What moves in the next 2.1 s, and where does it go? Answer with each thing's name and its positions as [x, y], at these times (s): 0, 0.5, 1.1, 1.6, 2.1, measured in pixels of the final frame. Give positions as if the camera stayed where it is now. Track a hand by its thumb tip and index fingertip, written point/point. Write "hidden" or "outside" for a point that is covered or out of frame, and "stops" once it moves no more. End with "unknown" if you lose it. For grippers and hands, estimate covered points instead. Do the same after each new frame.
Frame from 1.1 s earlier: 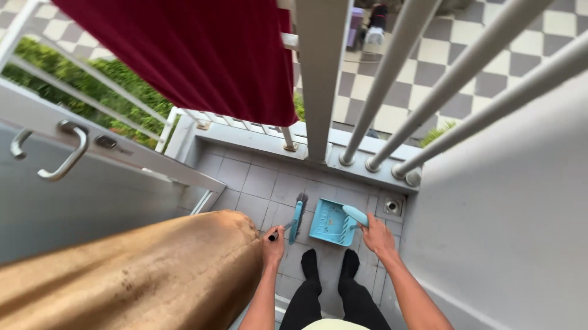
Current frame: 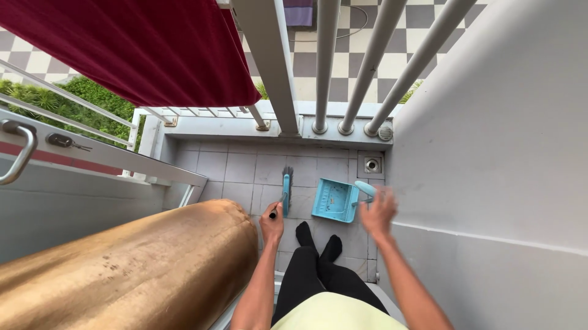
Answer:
left hand: [280, 204]/[280, 204] [305, 209]/[304, 211] [302, 220]/[301, 219] [304, 215]/[304, 207] [313, 211]/[310, 208]
right hand: [364, 203]/[377, 186] [295, 225]/[295, 213] [300, 232]/[299, 222] [302, 219]/[302, 210] [303, 219]/[303, 210]

